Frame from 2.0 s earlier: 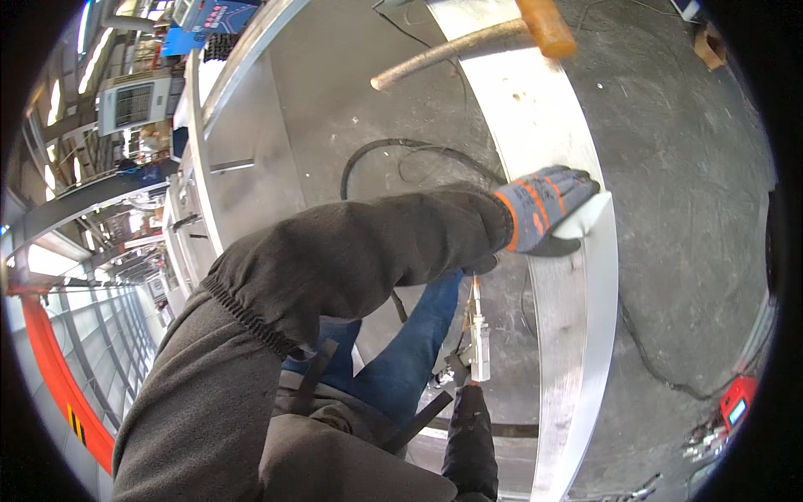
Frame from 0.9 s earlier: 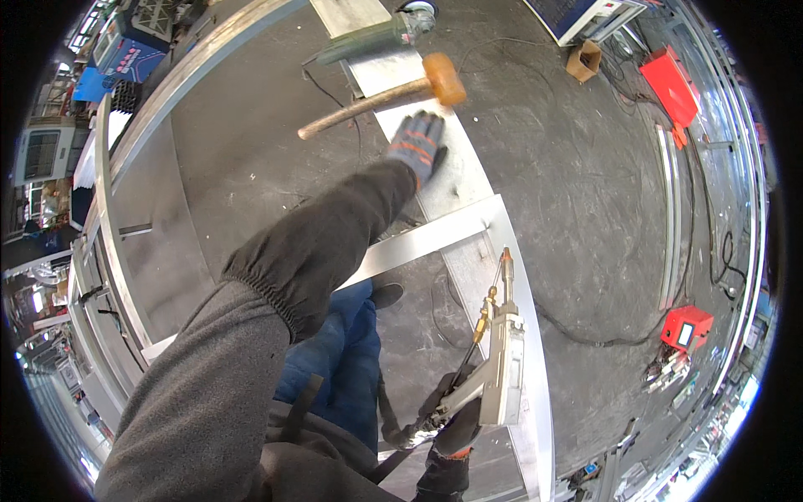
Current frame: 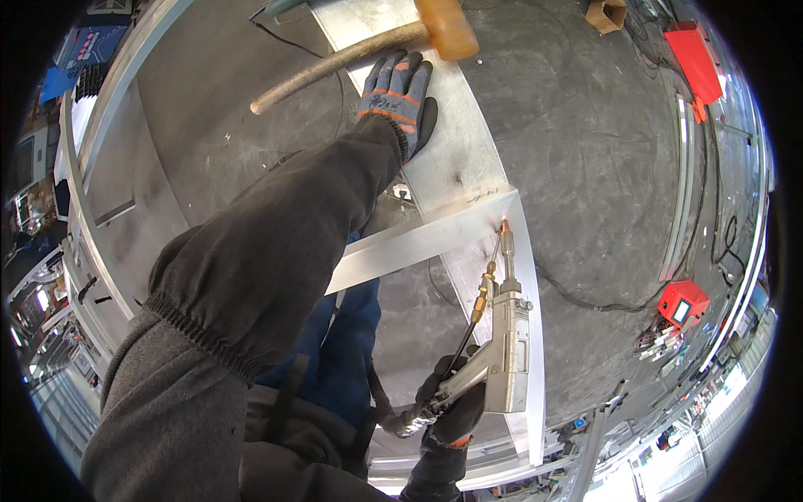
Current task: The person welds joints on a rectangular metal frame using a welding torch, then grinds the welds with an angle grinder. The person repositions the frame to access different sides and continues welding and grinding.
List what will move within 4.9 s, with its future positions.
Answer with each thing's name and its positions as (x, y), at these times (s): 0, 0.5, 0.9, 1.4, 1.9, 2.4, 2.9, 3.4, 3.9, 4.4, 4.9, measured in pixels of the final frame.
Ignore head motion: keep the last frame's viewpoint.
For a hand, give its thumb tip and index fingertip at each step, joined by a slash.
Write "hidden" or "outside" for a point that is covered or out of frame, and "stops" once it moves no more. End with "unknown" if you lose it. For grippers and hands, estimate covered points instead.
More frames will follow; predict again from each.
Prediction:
silver handheld welding torch: (506, 344) (505, 346) (502, 351) (497, 360) (519, 350) (524, 335) (521, 338) (515, 345) (516, 359) (532, 332) (531, 328)
right hand: (486, 380)/(445, 363) (481, 383)/(466, 353) (476, 385)/(461, 358) (470, 391)/(452, 368) (491, 390)/(468, 357) (506, 376)/(461, 359) (497, 378)/(477, 350) (486, 386)/(468, 356) (491, 394)/(472, 363) (513, 377)/(482, 347) (509, 369)/(487, 340)

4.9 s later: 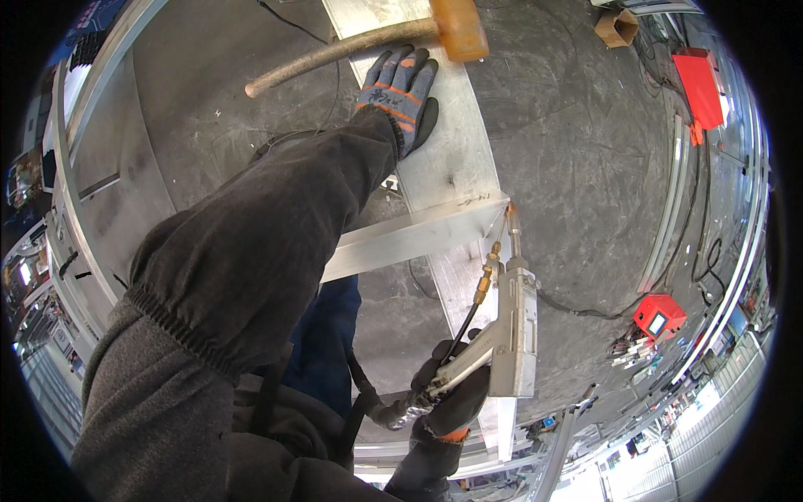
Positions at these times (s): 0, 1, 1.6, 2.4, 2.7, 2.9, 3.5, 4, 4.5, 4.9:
silver handheld welding torch: (512, 328) (507, 333) (503, 341) (490, 353) (483, 356) (476, 359) (485, 347) (474, 326) (465, 324) (465, 324)
right hand: (489, 364)/(469, 335) (482, 370)/(463, 341) (480, 374)/(460, 348) (467, 382)/(448, 358) (464, 385)/(445, 362) (452, 389)/(432, 369) (457, 384)/(427, 359) (442, 352)/(430, 335) (425, 351)/(427, 330) (422, 351)/(422, 331)

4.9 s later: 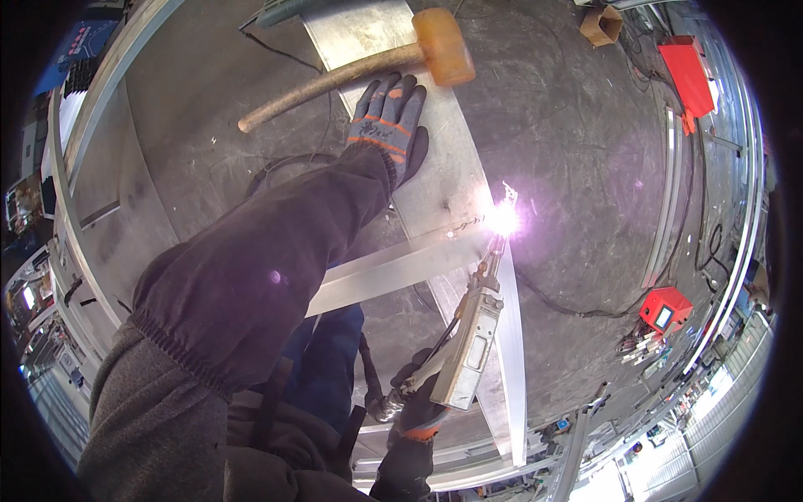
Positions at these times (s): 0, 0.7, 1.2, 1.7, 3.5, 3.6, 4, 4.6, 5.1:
silver handheld welding torch: (468, 343) (485, 393) (492, 379) (325, 329) (137, 365) (137, 366) (137, 367) stops
left hand: (419, 131)/(420, 90) (420, 132)/(420, 90) (318, 245)/(315, 225) (289, 405)/(287, 399) (169, 357)/(177, 357) (169, 358)/(177, 357) (172, 355)/(177, 353) (176, 357)/(177, 354) (167, 357)/(174, 355)
right hand: (427, 371)/(427, 351) (453, 411)/(445, 388) (446, 415)/(449, 395) (360, 376)/(360, 345) (140, 383)/(151, 372) (139, 384)/(151, 373) (140, 388)/(153, 374) (141, 386)/(152, 376) (139, 393)/(153, 378)

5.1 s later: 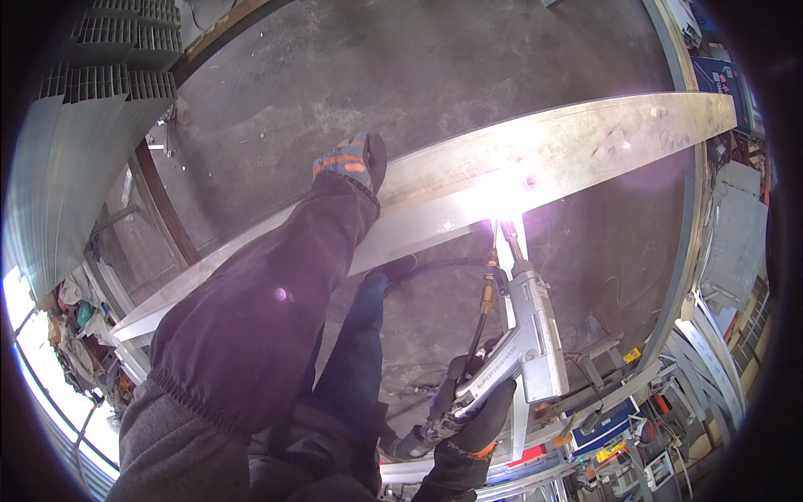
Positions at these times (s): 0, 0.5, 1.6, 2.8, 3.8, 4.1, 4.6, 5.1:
silver handheld welding torch: (529, 334) (524, 341) (551, 312) (542, 321) (526, 339) (516, 350) (555, 312) (557, 306)
left hand: (371, 143)/(363, 150) (370, 143)/(360, 155) (365, 165)/(361, 147) (366, 169)/(362, 147) (366, 164)/(362, 150) (367, 165)/(363, 150) (369, 157)/(362, 152) (371, 155)/(365, 149)
right hand: (513, 378)/(489, 345) (495, 380)/(481, 358) (534, 360)/(510, 329) (529, 367)/(503, 340) (504, 383)/(475, 362) (497, 393)/(461, 379) (540, 361)/(512, 329) (542, 355)/(514, 324)

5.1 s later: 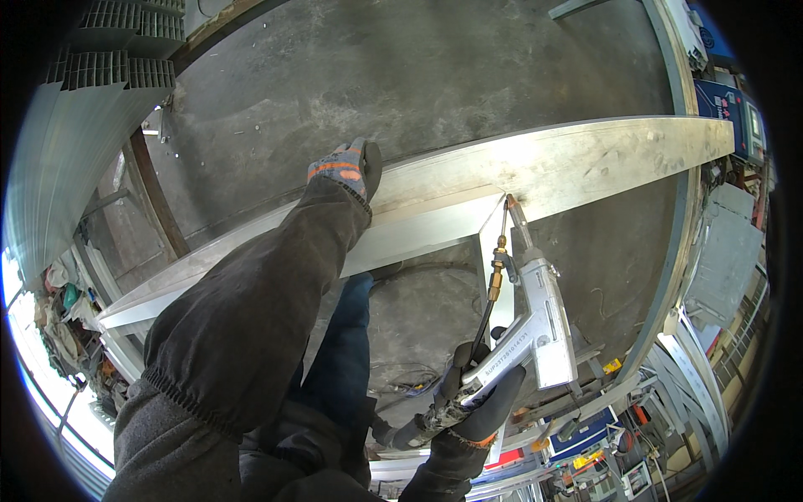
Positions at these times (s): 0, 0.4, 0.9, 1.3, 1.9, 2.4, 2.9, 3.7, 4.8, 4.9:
silver handheld welding torch: (540, 320) (539, 320) (535, 321) (540, 335) (538, 323) (535, 323) (526, 333) (502, 353) stops
left hand: (366, 158)/(361, 152) (364, 164)/(361, 153) (364, 161)/(358, 154) (361, 166)/(358, 153) (359, 172)/(358, 150) (358, 178)/(357, 152) (359, 175)/(358, 152) (370, 157)/(360, 154) (371, 149)/(361, 157) (373, 147)/(361, 157)
right hand: (522, 367)/(497, 335) (520, 365)/(495, 334) (519, 366)/(490, 336) (516, 370)/(500, 344) (518, 370)/(492, 340) (516, 369)/(488, 339) (510, 375)/(477, 352) (477, 395)/(451, 375) (483, 387)/(447, 371) (483, 388)/(450, 371)

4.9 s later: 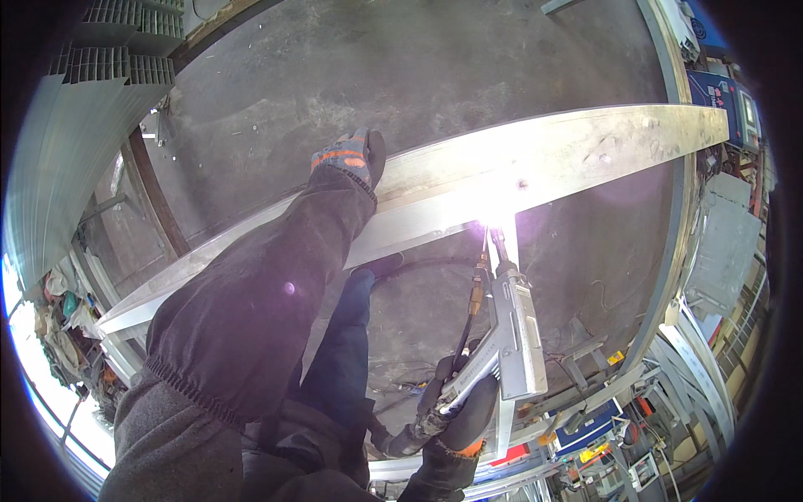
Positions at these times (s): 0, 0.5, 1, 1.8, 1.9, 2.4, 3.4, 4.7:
silver handheld welding torch: (512, 334) (494, 341) (529, 414) (244, 386) (232, 386) (196, 417) (113, 443) (107, 347)
left hand: (374, 139)/(362, 150) (373, 148)/(365, 147) (271, 223)/(281, 210) (355, 389)/(361, 385) (357, 392)/(364, 388) (304, 385)/(312, 382) (219, 387)/(218, 382) (109, 338)/(103, 335)
right hand: (494, 375)/(459, 360) (457, 389)/(453, 375) (491, 446)/(473, 408) (302, 408)/(308, 393) (288, 407)/(296, 393) (244, 436)/(251, 410) (131, 458)/(136, 445) (108, 370)/(121, 356)

